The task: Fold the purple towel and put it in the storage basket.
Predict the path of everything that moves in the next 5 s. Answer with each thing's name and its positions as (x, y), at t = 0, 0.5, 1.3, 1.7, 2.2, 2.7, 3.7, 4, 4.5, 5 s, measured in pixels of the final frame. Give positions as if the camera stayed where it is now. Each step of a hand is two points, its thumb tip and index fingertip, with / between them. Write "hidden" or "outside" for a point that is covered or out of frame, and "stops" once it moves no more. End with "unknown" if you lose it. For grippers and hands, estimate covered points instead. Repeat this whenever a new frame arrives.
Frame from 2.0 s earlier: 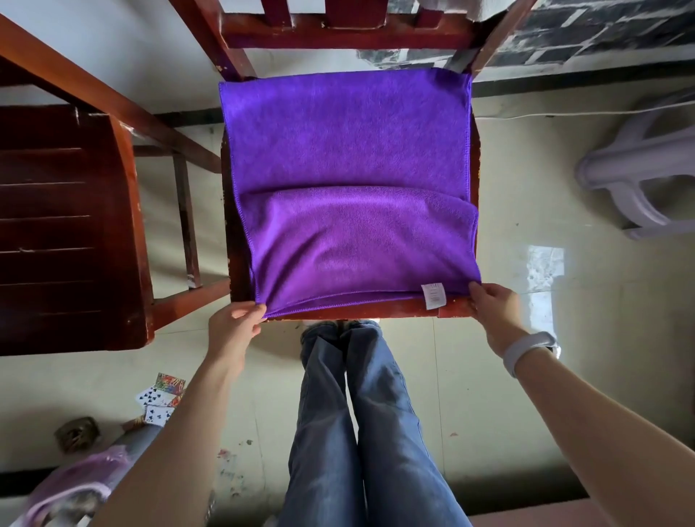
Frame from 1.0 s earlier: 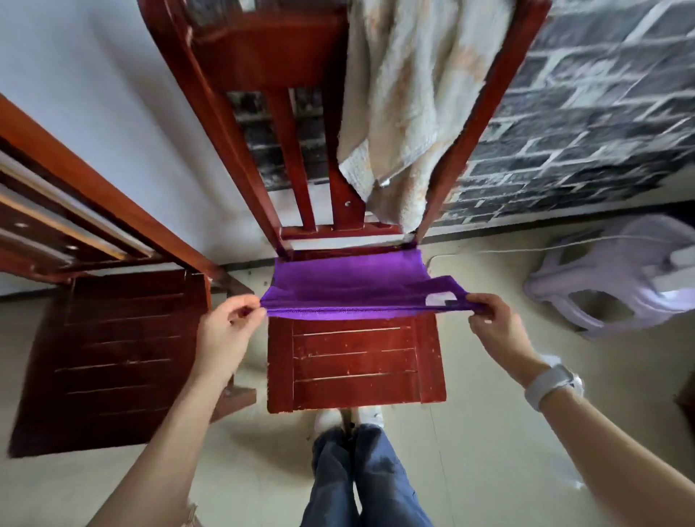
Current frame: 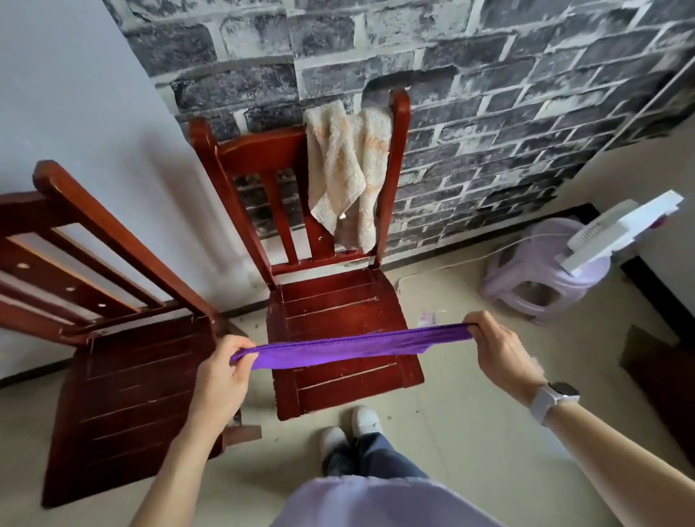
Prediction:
purple towel: (353, 347) (351, 385) (342, 327) (345, 339) (347, 350) (348, 354) stops
left hand: (250, 355)/(255, 350) (252, 358)/(255, 352) (267, 302)/(268, 299) (280, 364)/(282, 358) (288, 401)/(291, 396) (288, 402)/(292, 401) (332, 373)/(326, 357) (339, 374)/(324, 343) (328, 352)/(314, 331) (326, 385)/(313, 364)
right hand: (474, 326)/(466, 324) (446, 320)/(439, 316) (400, 274)/(394, 269) (412, 331)/(408, 330) (419, 360)/(413, 359) (424, 367)/(415, 366) (368, 363)/(362, 350) (352, 358)/(347, 335) (369, 334)/(364, 317) (400, 350)/(407, 333)

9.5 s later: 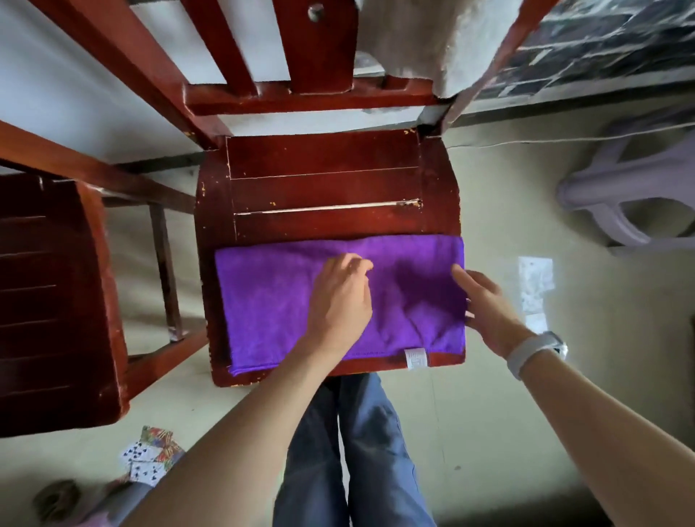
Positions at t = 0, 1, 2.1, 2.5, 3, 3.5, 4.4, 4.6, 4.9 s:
purple towel: (342, 299) (287, 308) (273, 309) (273, 306) (279, 306) (292, 310) hidden hidden hidden
left hand: (360, 277)/(368, 263) (249, 306)/(254, 288) (229, 340)/(227, 341) (255, 314)/(237, 278) (230, 298)/(218, 289) (246, 287)/(243, 287) outside outside outside
right hand: (450, 266)/(442, 274) (283, 298)/(290, 272) (250, 297)/(240, 261) (299, 315)/(291, 279) (328, 298)/(340, 272) (340, 300)/(342, 299) outside outside outside

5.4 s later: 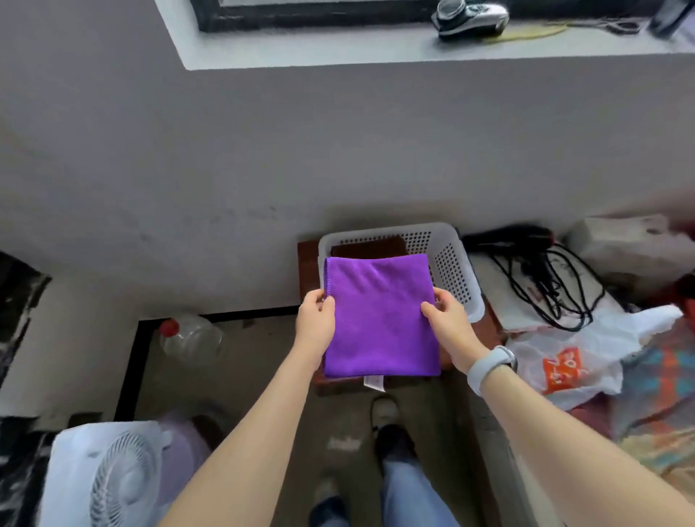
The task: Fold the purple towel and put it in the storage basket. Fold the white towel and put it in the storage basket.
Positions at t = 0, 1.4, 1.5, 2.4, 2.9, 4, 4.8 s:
purple towel: (380, 316) (377, 269) (377, 268) (398, 370) hidden hidden hidden
left hand: (328, 294)/(328, 289) (361, 266)/(349, 246) (363, 265)/(350, 247) outside unknown
right hand: (421, 300)/(419, 288) (383, 275)/(378, 252) (384, 273)/(377, 251) outside unknown

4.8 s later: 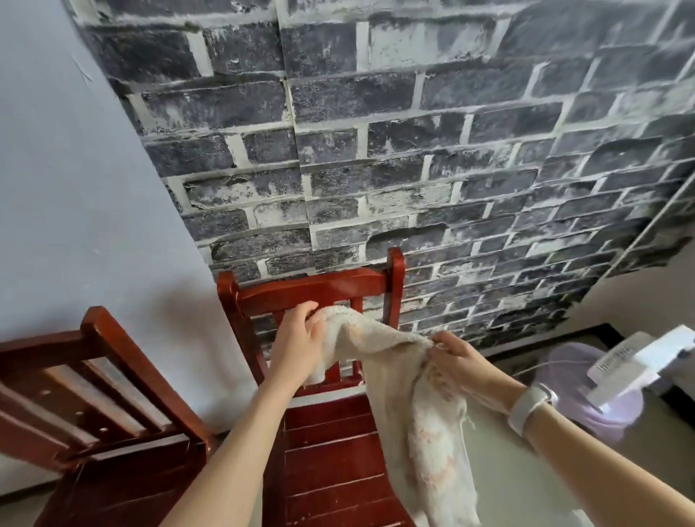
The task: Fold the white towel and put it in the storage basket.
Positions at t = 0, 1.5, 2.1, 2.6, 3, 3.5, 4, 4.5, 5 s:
white towel with orange pattern: (407, 402) (418, 343) (423, 315) (421, 339) (415, 336) (404, 343) (389, 461) (348, 495) (340, 474)
left hand: (320, 316)/(317, 300) (380, 300)/(368, 296) (349, 274)/(356, 254) (346, 283)/(347, 255) (337, 292)/(341, 270) (314, 298)/(313, 288) (283, 460)/(288, 454) (274, 444)/(277, 445) (280, 464)/(273, 460)
right hand: (428, 350)/(422, 350) (516, 268)/(495, 243) (512, 269)/(494, 254) (517, 278)/(511, 272) (528, 291)/(512, 279) (513, 313)/(501, 294) (493, 431)/(484, 429) (418, 431)/(413, 428) (409, 453)/(406, 445)

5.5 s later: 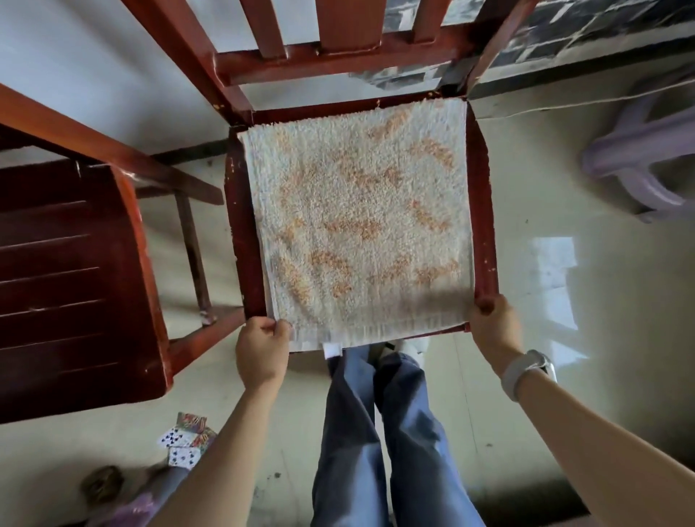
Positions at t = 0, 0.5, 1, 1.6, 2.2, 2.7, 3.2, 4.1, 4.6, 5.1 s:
white towel with orange pattern: (362, 225) (362, 228) (364, 229) (363, 230) (362, 230) (373, 216) (504, 149) hidden hidden hidden
left hand: (279, 320)/(277, 324) (269, 337)/(266, 341) (270, 344)/(268, 347) (278, 345)/(277, 350) (276, 340)/(272, 343) (233, 300)/(240, 295) outside unknown
right hand: (472, 305)/(470, 306) (480, 309)/(478, 309) (505, 309)/(497, 298) (471, 317)/(473, 319) (460, 319)/(456, 330) (544, 279)/(541, 260) outside unknown

